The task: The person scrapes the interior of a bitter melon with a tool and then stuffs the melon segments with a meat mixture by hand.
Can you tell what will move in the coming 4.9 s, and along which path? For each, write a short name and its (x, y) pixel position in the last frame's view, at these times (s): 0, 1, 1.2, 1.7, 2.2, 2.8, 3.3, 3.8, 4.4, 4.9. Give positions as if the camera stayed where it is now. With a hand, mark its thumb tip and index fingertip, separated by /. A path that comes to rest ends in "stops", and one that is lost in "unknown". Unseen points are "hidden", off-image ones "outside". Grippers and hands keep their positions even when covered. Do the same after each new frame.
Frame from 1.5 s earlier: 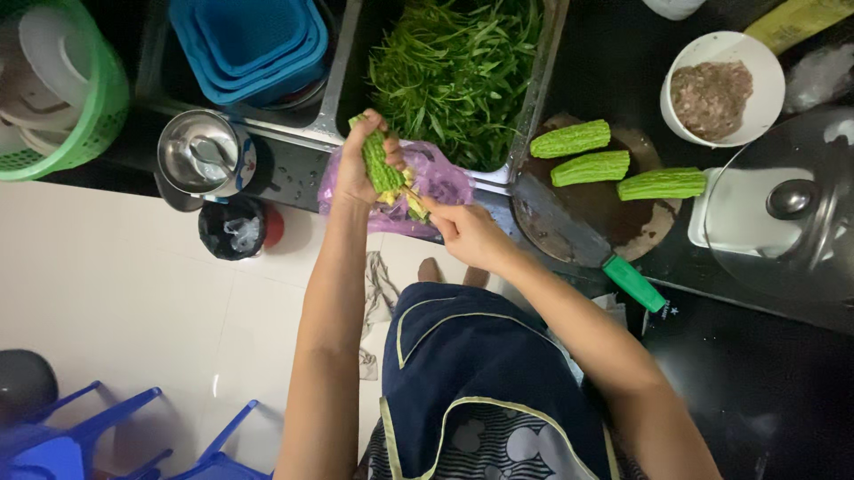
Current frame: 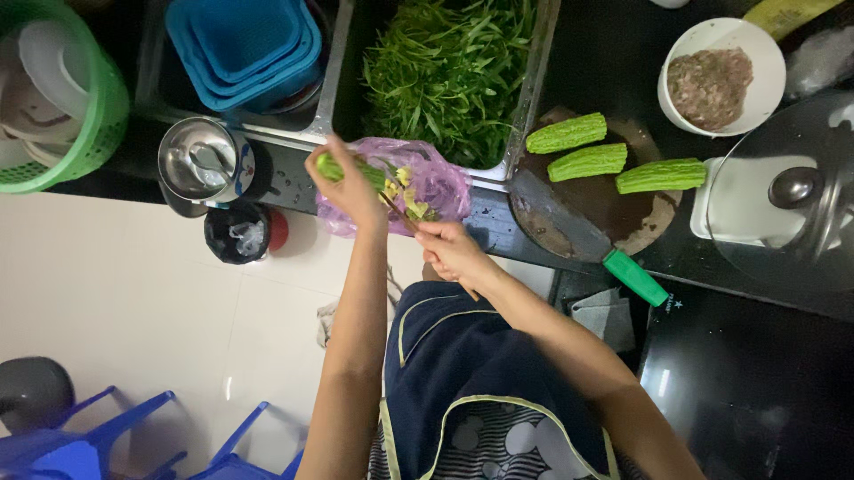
green bitter melon segment: (350, 171) (362, 183) (358, 179) (399, 186) (401, 202) (398, 199) (401, 195) (404, 192) (417, 196) (398, 192)
wooden chopstick: (420, 235) (432, 218) (436, 219) (433, 216) (431, 219) (430, 221) (436, 223) stops
left hand: (333, 141)/(334, 147) (321, 160)/(343, 154) (329, 158)/(352, 154) (374, 162)/(380, 162) (382, 176)/(381, 175) (379, 169)/(379, 168) (386, 174)/(376, 171) (386, 166)/(384, 167) (402, 164)/(393, 163) (379, 162)/(374, 163)
right hand: (421, 238)/(410, 229) (430, 224)/(423, 208) (450, 236)/(442, 216) (445, 247)/(436, 205) (448, 243)/(432, 207) (439, 234)/(421, 218) (449, 244)/(429, 217) (462, 250)/(447, 213) stops

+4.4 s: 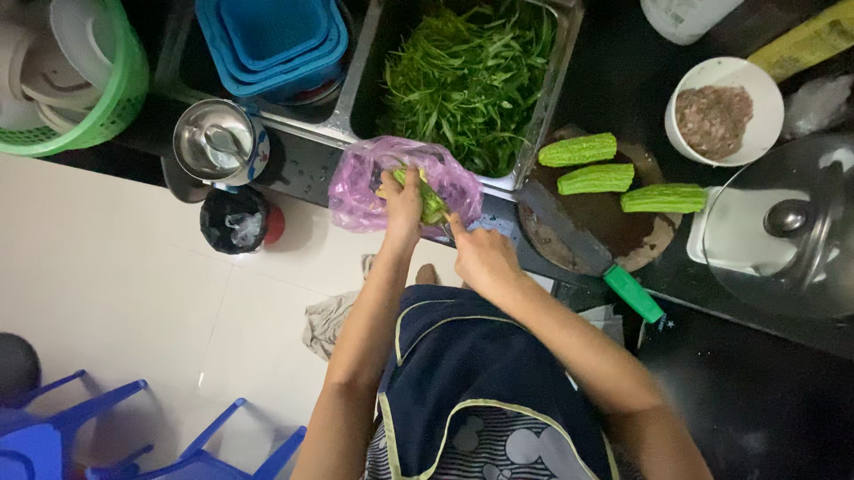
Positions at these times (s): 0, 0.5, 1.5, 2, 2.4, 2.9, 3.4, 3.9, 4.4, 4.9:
green bitter melon segment: (423, 197) (406, 191) (408, 206) (398, 183) (403, 197) (390, 183) (410, 199) (401, 189) (383, 174) (349, 172)
wooden chopstick: (451, 220) (446, 220) (436, 240) (442, 220) (433, 237) (437, 224) (437, 229) (442, 221) (428, 215) (439, 220)
left hand: (411, 165)/(401, 163) (389, 160)/(383, 161) (401, 176)/(402, 173) (378, 154)/(390, 155) (399, 161)/(403, 165) (368, 157)/(388, 157) (393, 162)/(401, 171) (369, 151)/(398, 164) (354, 141)/(369, 147) (317, 151)/(329, 153)
right hand: (466, 251)/(456, 212) (462, 250)/(452, 210) (449, 253)/(437, 249) (450, 237)/(438, 219) (451, 269)/(450, 261) (450, 263)/(444, 224) (447, 247)/(426, 225) (460, 254)/(446, 215) (436, 228)/(424, 216) (451, 232)/(440, 215)

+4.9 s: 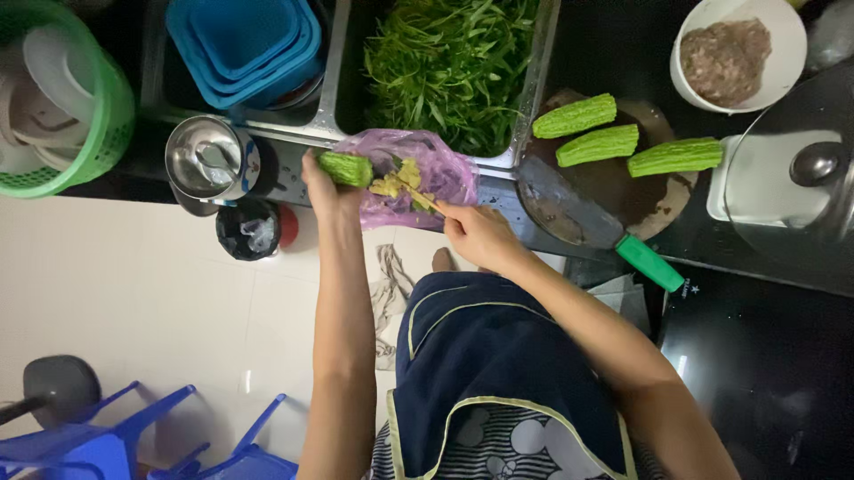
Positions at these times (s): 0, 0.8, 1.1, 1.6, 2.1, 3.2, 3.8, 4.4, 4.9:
green bitter melon segment: (344, 168) (377, 179) (410, 190) (388, 183) (389, 195) (405, 195) (410, 199) (404, 188) (359, 178)
wooden chopstick: (438, 209) (430, 210) (433, 216) (427, 204) (425, 214) (436, 218) (436, 224) (444, 232) (433, 232)
left hand: (310, 151)/(322, 151) (355, 155)/(367, 154) (386, 168)/(399, 163) (359, 159)/(372, 155) (373, 164)/(382, 166) (384, 162)/(386, 162) (388, 163)/(392, 164) (383, 157)/(390, 158) (325, 158)/(327, 162)
right hand: (451, 221)/(439, 204) (446, 243)/(433, 199) (440, 232)/(440, 202) (447, 234)/(434, 193) (451, 239)/(434, 205) (453, 234)/(429, 216) (444, 234)/(442, 238) (438, 233)/(427, 238) (431, 228)/(416, 230)

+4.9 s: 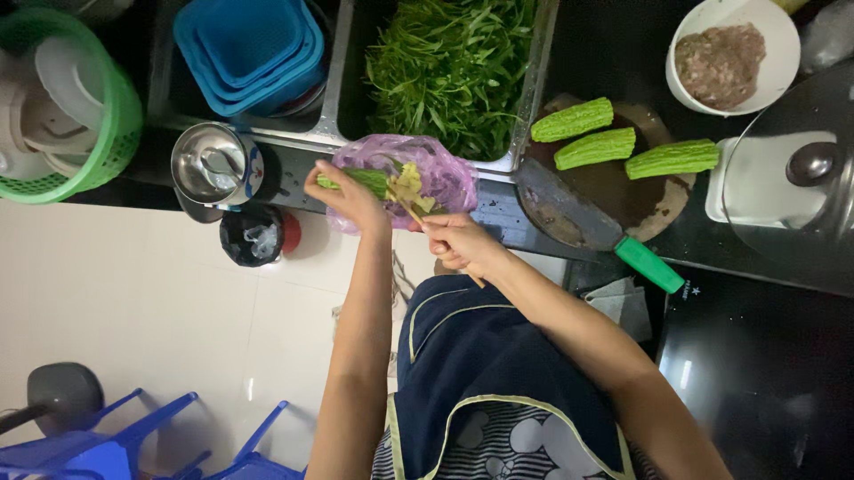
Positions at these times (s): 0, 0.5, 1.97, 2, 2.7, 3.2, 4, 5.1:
green bitter melon segment: (355, 181) (345, 178) (391, 192) (391, 190) (396, 186) (389, 189) (397, 197) (399, 190)
wooden chopstick: (430, 233) (442, 217) (431, 209) (430, 207) (435, 206) (431, 206) (431, 220) (429, 210)
left hand: (321, 162)/(323, 166) (318, 164)/(329, 165) (369, 164)/(369, 165) (364, 165)/(364, 165) (369, 165)/(373, 164) (363, 165)/(367, 168) (376, 167)/(375, 168) (373, 165)/(376, 163)
right hand: (428, 229)/(413, 232) (450, 230)/(444, 213) (453, 230)/(435, 201) (453, 229)/(436, 200) (450, 221)/(442, 220) (450, 222)/(442, 219) (436, 232)/(439, 235) (427, 229)/(431, 208)

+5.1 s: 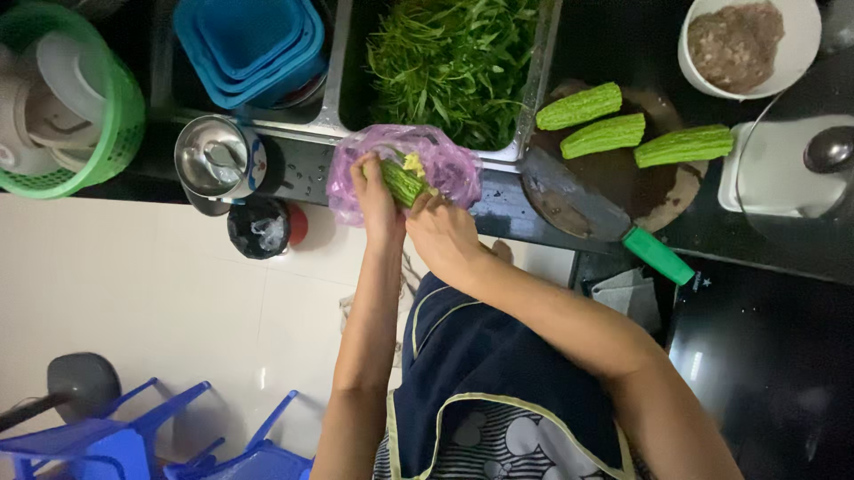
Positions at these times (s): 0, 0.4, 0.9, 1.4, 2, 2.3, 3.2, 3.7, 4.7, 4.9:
green bitter melon segment: (399, 183) (374, 180) (369, 176) (378, 178) (387, 178) (412, 189) (363, 166) (365, 165) (390, 188) (410, 197)
wooden chopstick: (430, 203) (426, 207) (433, 200) (434, 196) (435, 200) (441, 205) (456, 194) (462, 199) (435, 210) (436, 215)
left hand: (372, 158)/(376, 156) (350, 158)/(343, 156) (342, 151)/(361, 149) (343, 157)/(355, 157) (352, 161)/(358, 157) (382, 163)/(390, 163) (370, 152)/(343, 135) (363, 153)/(342, 134) (359, 163)/(373, 164) (377, 169)/(385, 166)
right hand: (428, 222)/(432, 200) (441, 228)/(434, 217) (451, 227)/(444, 196) (455, 220)/(450, 215) (452, 216)/(446, 216) (449, 222)/(447, 211) (469, 203)/(463, 202) (469, 206)/(465, 204) (450, 233)/(444, 209) (442, 228)/(444, 229)

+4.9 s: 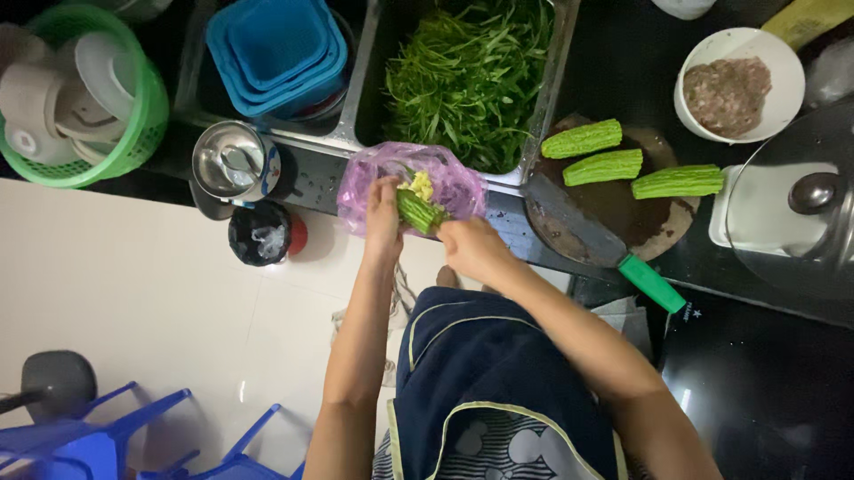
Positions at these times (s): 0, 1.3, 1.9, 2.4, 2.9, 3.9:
green bitter melon segment: (418, 211) (425, 205) (387, 195) (426, 211) (429, 204) (396, 197)
wooden chopstick: (443, 229) (449, 232) (453, 238) (448, 235) (454, 230) (463, 229)
left hand: (389, 181)/(396, 179) (424, 183)/(407, 174) (364, 170)/(386, 168) (412, 185)/(408, 176) (428, 184)/(414, 173) (409, 211)/(403, 180)
right hand: (448, 243)/(449, 244) (452, 236)/(447, 241) (461, 248)/(465, 250) (450, 238)/(453, 242) (453, 234)/(460, 243) (471, 239)/(472, 230)

